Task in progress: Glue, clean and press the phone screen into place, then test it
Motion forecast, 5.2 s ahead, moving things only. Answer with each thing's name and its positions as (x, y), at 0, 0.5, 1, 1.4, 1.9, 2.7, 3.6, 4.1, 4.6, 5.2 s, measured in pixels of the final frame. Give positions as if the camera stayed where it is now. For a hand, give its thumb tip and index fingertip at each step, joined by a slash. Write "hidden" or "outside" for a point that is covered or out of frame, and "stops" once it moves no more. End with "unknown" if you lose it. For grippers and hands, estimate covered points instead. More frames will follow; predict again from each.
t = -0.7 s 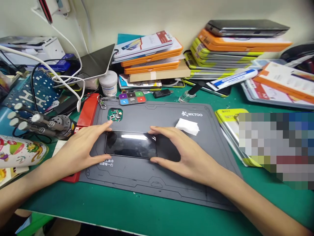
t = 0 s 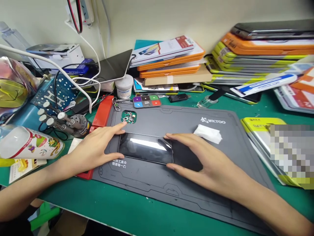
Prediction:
left hand: (123, 155)/(126, 121) (123, 154)/(125, 123) (123, 154)/(126, 127) (123, 154)/(126, 127) (123, 153)/(126, 127) (124, 153)/(126, 126) (123, 153)/(126, 134) (122, 154)/(131, 142) (118, 150)/(133, 149) (114, 150)/(135, 152)
right hand: (169, 160)/(166, 135) (169, 160)/(165, 136) (169, 161)/(165, 137) (170, 162)/(166, 138) (169, 161)/(164, 139) (169, 161)/(165, 139) (167, 163)/(163, 145) stops

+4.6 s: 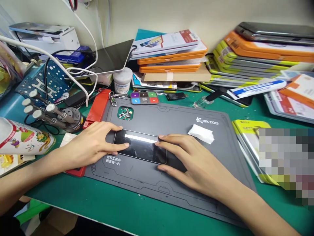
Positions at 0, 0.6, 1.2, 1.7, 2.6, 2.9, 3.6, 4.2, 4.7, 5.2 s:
black smartphone: (140, 146) (140, 147) (140, 143) (138, 144) (133, 147) (133, 148) (132, 147) (131, 152) (127, 152) (125, 151)
white cleaning wipe: (201, 134) (201, 134) (201, 134) (201, 134) (160, 149) (163, 150) (157, 139) (158, 153) (150, 149) (126, 146)
left hand: (112, 148)/(128, 148) (107, 148)/(129, 151) (114, 148)/(132, 146) (118, 151)/(130, 144) (118, 154)/(123, 127) (118, 154)/(122, 127) (119, 155)/(123, 128) (118, 157)/(124, 130) (106, 133)/(119, 125) (103, 133)/(117, 125)
right hand: (159, 164)/(156, 145) (161, 164)/(157, 146) (170, 169)/(168, 152) (190, 148)/(172, 131) (171, 158)/(156, 148) (177, 162)/(157, 149) (174, 154)/(155, 145) (174, 162)/(152, 150) (168, 162)/(147, 153) (141, 154)/(129, 152)

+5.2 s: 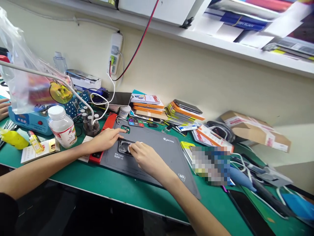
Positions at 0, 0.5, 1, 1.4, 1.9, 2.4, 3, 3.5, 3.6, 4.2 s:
white cleaning wipe: (130, 148) (126, 148) (137, 149) (143, 152) (146, 153) (145, 153) (145, 153) (128, 142) (129, 141) (132, 139)
right hand: (139, 154)/(131, 153) (134, 153)/(128, 152) (147, 154)/(138, 154) (154, 158)/(141, 154) (153, 158)/(142, 156) (152, 159)/(139, 155) (153, 160)/(139, 156) (135, 145)/(128, 145) (137, 145)/(129, 145) (137, 144)/(132, 144)

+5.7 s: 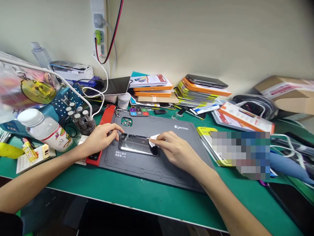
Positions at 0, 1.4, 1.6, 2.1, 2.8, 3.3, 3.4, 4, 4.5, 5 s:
black smartphone: (139, 144) (139, 142) (139, 143) (136, 145) (130, 142) (129, 147) stops
white cleaning wipe: (154, 140) (167, 136) stops
left hand: (116, 131)/(122, 134) (122, 145)/(133, 126) (123, 145)/(131, 129) (125, 147)/(128, 134) (123, 128)/(120, 119) (124, 129)/(124, 125) (124, 129)/(125, 125) (124, 132)/(125, 126) (124, 133)/(129, 122) (140, 173)/(141, 144)
right hand: (161, 143)/(149, 141) (151, 151)/(148, 132) (155, 145)/(149, 137) (153, 139)/(151, 143) (149, 152)/(141, 148) (146, 158)/(140, 156) (146, 159)/(140, 158) (144, 164)/(140, 161) (156, 139)/(155, 134) (161, 133)/(159, 125)

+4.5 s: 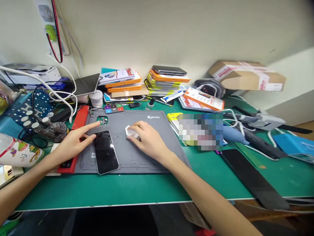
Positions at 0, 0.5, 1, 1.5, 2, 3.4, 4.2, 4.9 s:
black smartphone: (105, 151) (104, 150) (104, 151) (107, 146) (115, 160) stops
small clear glass bottle: (149, 107) (149, 107) (149, 107) (148, 111) (140, 116) (120, 135) (115, 131) (115, 132)
black bottle cap with applicator brush: (152, 102) (152, 102) (152, 102) (153, 106) (148, 111) (127, 135) (123, 132) (124, 128)
left hand: (96, 136)/(100, 124) (116, 171)/(113, 143) (98, 167)/(105, 139) (95, 156)/(114, 133) (110, 173)/(117, 146) (124, 144)/(122, 136) (122, 138)/(118, 132) (123, 139)/(117, 132)
right hand: (129, 135)/(127, 130) (132, 129)/(131, 121) (150, 117)/(148, 110) (144, 107)/(151, 101) (141, 114)/(143, 112) (122, 136)/(126, 131) (122, 137)/(121, 121) (122, 130)/(122, 127)

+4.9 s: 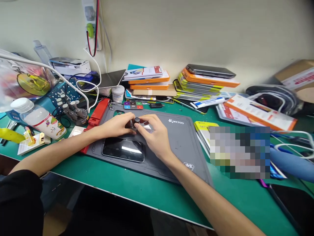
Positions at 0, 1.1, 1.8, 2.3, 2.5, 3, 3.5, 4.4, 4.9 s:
small clear glass bottle: (130, 125) (137, 125) stops
black bottle cap with applicator brush: (139, 122) (156, 117) (152, 168) (132, 172) (132, 171) (135, 171) stops
left hand: (137, 134)/(132, 126) (135, 134)/(137, 119) (116, 153)/(122, 145) (116, 154)/(121, 145) (114, 153)/(122, 146) (117, 154)/(124, 145) (118, 156)/(125, 145) stops
right hand: (137, 124)/(138, 121) (159, 118)/(156, 114) (152, 177)/(155, 167) (139, 184)/(134, 179) (139, 183)/(134, 179) (143, 183)/(135, 180) stops

